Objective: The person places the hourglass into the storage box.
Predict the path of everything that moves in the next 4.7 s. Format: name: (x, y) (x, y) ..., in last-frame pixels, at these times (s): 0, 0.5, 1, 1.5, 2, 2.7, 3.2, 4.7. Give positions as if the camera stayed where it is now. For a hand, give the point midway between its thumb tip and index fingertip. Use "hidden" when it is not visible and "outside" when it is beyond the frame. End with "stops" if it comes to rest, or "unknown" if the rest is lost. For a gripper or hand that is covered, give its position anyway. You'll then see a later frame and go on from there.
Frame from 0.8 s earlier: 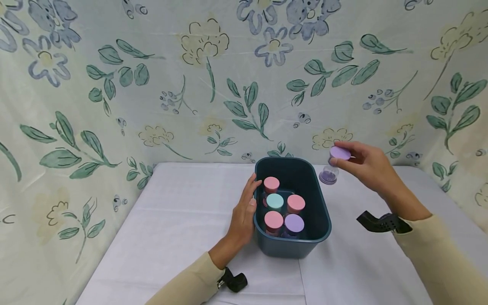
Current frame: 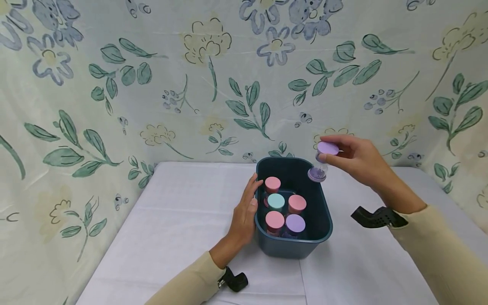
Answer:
purple hourglass: (323, 162) (310, 167) (303, 175) (302, 182) (300, 184) (298, 186) (297, 187) (294, 189)
right hand: (325, 148) (311, 156) (305, 165) (302, 175) (301, 178) (299, 180) (297, 181) (294, 187)

